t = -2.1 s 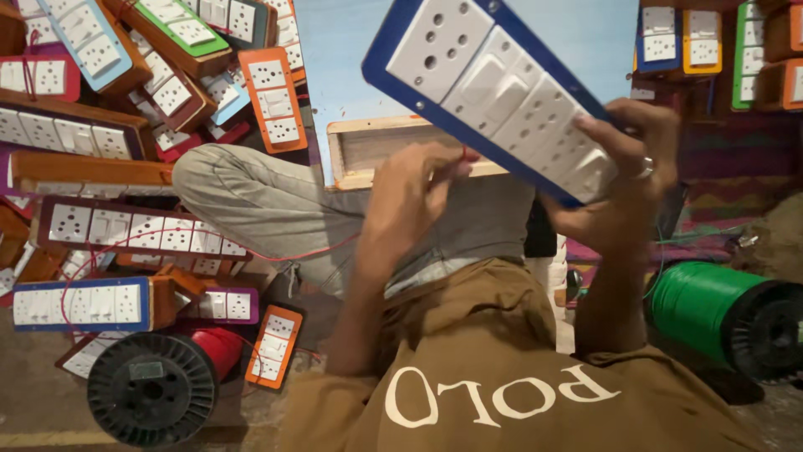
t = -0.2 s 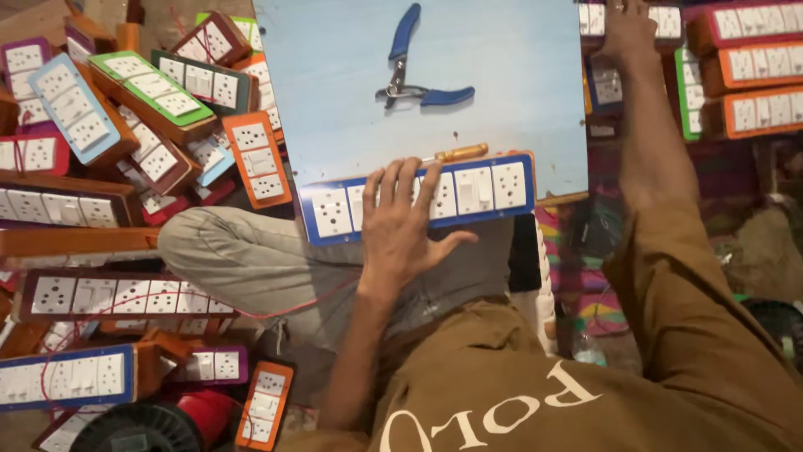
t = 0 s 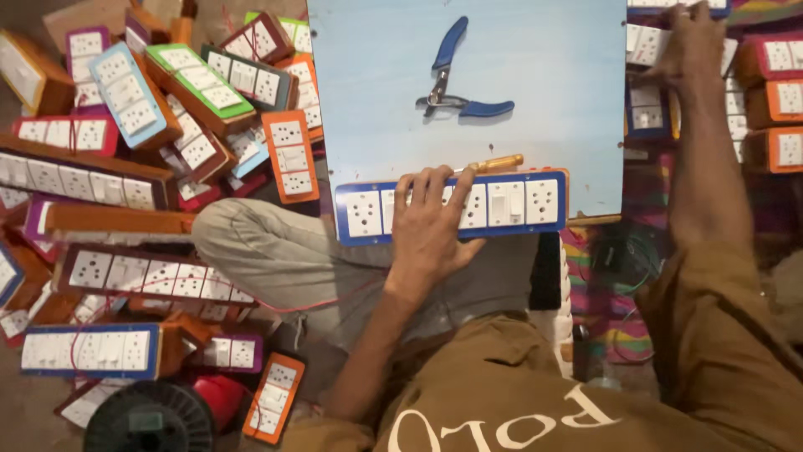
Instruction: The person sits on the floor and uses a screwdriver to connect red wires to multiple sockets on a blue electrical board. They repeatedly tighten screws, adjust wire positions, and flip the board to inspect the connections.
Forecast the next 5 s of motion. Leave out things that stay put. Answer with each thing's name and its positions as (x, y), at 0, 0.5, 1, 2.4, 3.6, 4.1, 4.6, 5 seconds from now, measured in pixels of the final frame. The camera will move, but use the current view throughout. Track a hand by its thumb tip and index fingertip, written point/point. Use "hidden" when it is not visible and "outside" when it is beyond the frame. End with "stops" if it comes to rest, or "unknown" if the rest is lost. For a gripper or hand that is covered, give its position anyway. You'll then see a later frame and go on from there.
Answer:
blue switchboard panel: (454, 206) (457, 141) (431, 145) (163, 212) stops
wooden switchboard box: (508, 173) (473, 167) hidden (159, 235) stops
purple switchboard panel: (678, 50) (628, 131) (508, 170) (469, 200) stops
blue-handled wire stripper: (447, 93) (447, 93) (447, 93) (447, 93) (447, 93) (455, 84) (607, 96) (618, 230)
red wire: (307, 305) (307, 305) (307, 305) (307, 305) (307, 305) (307, 305) (335, 291) (425, 282)
left hand: (475, 241)/(463, 166) (505, 161)/(471, 103) (475, 145)/(422, 86) (421, 237)/(378, 172) (448, 250)/(456, 160) (439, 249)/(426, 251) (447, 234)/(443, 230) (497, 277)/(507, 254)
right hand: (629, 80)/(661, 10) (635, 196)/(685, 138) (492, 194)/(497, 154) (533, 224)/(536, 168) (524, 212)/(522, 201) (458, 105)/(484, 91) (663, 66)/(622, 72) (605, 248)/(593, 227)

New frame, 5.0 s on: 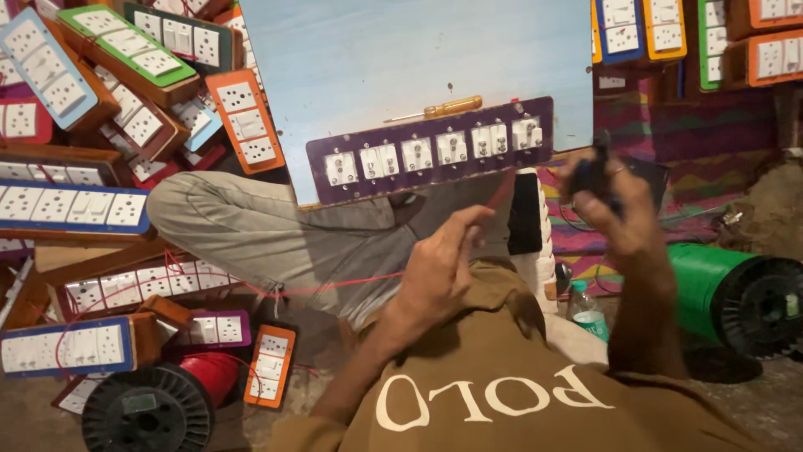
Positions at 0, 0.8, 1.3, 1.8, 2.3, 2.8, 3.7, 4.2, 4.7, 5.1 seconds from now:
blue-handled wire stripper: (592, 178) (498, 214) (477, 230) (481, 209) (488, 206) (485, 209) (514, 141) (455, 207) (700, 73) (465, 212)
red wire: (345, 282) (312, 290) (317, 291) (312, 298) (296, 299) stops
left hand: (469, 238)/(478, 213) (474, 219)/(454, 206) (452, 223)/(415, 243) (446, 197)/(428, 201) (449, 189)/(447, 181) (442, 199)/(434, 193) (405, 180)/(412, 191) (424, 190)/(416, 176) (422, 181)/(425, 166) (428, 188)/(428, 177)
right hand: (581, 197)/(567, 174) (483, 221)/(493, 199) (479, 268)/(447, 224) (464, 238)/(464, 188) (489, 237)/(455, 221) (472, 214)/(475, 181) (490, 172)/(498, 106) (443, 220)/(441, 166) (666, 77)/(707, 53) (445, 222)/(446, 165)

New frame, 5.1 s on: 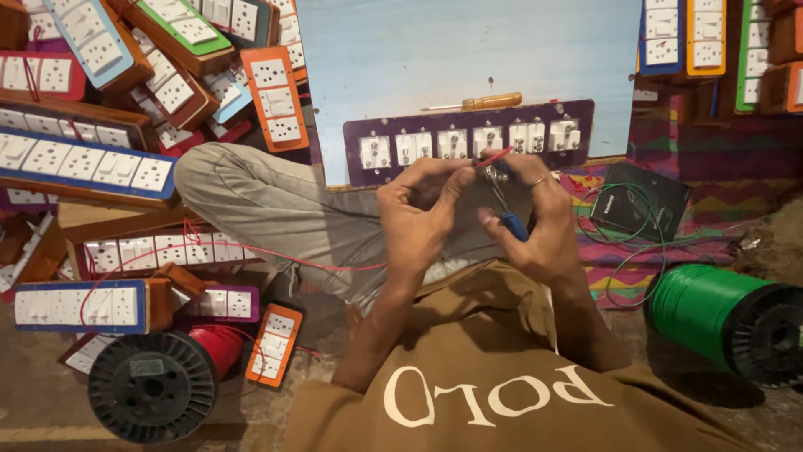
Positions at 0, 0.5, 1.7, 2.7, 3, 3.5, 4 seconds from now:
blue-handled wire stripper: (504, 201) (506, 206) (510, 25) stops
red wire: (341, 267) (342, 270) (354, 270) (363, 280) (361, 270) (354, 267) (341, 258)
left hand: (468, 173)/(468, 162) (492, 198)/(462, 198) (510, 183)/(513, 181) (500, 199)/(501, 185) (519, 216)/(498, 199) (481, 182)/(454, 185) (467, 193)/(480, 169)
right hand: (483, 209)/(491, 151) (499, 226)/(494, 196) (590, 130)/(586, 131) (583, 144)/(609, 135) (517, 176)/(510, 179) (617, 108)/(663, 63) (508, 154)/(524, 158)

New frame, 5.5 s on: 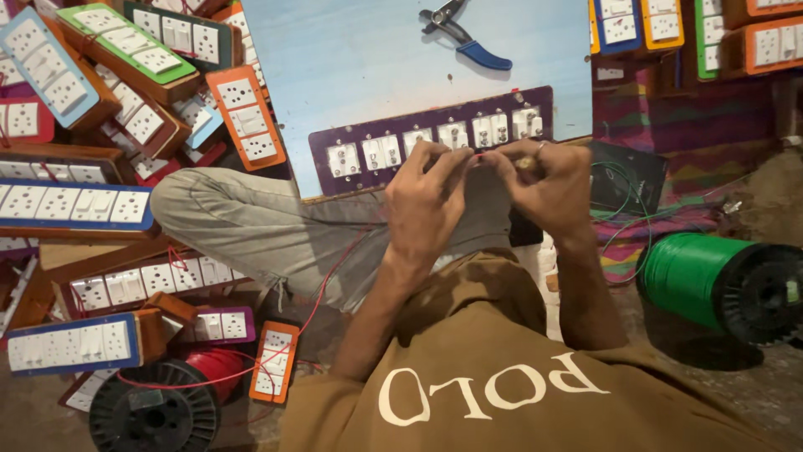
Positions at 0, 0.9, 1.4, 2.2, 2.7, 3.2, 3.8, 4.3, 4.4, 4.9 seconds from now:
yellow-handled screwdriver: (527, 164) (541, 146) (513, 149) (569, 126) (540, 134) (541, 131) (531, 137) (536, 138) (532, 141) (496, 59)
red wire: (329, 276) (331, 272) (336, 269) (328, 259) (330, 260) (324, 270) (328, 268) (335, 264) (337, 265) (332, 272)
left hand: (467, 165)/(465, 151) (447, 148)/(440, 140) (457, 147)/(450, 139) (467, 156)/(467, 150) (492, 157)/(487, 135) (508, 142)/(504, 131) (504, 142)/(499, 129) (511, 142)/(507, 124) (510, 143)/(503, 124) (510, 136)/(486, 126)
right hand: (488, 158)/(493, 150) (506, 137)/(510, 132) (491, 134)/(495, 129) (578, 119)/(594, 93) (548, 129)/(574, 114) (561, 126)/(562, 113) (524, 142)/(542, 106) (533, 138)/(548, 115) (526, 144)/(551, 119) (508, 51)/(530, 36)

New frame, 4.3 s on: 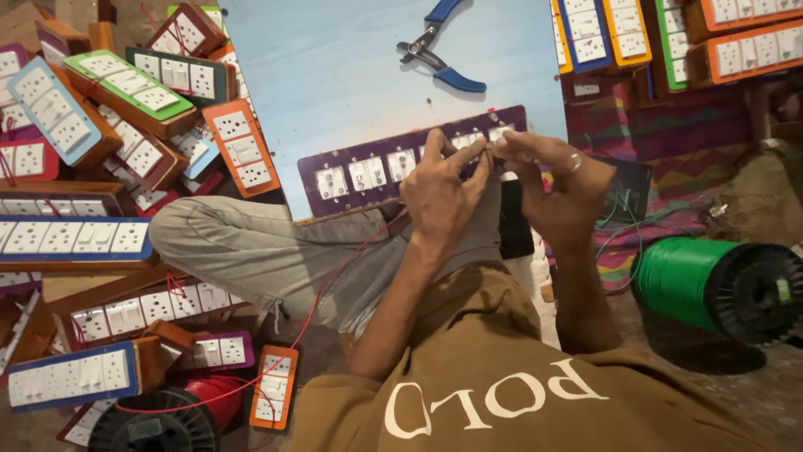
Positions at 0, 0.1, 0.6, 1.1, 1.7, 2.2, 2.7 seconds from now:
yellow-handled screwdriver: (512, 152) (509, 155) (471, 80) (416, 121) stops
red wire: (326, 284) (328, 285) (324, 292) (315, 295) (337, 282) stops
black smartphone: (514, 223) (514, 223) (514, 223) (514, 223) (528, 211) (658, 135) (672, 96)
left hand: (488, 157)/(482, 141) (487, 158)/(479, 141) (487, 152)/(464, 143) (468, 185)/(462, 163) (476, 262)/(480, 241) (516, 247)/(525, 234) (495, 287)/(487, 258)
right hand: (506, 153)/(516, 131) (500, 159)/(519, 134) (478, 73)/(497, 58) (620, 86)/(618, 83) (515, 226)/(528, 206) (652, 136)/(646, 133) (605, 141)/(646, 88)

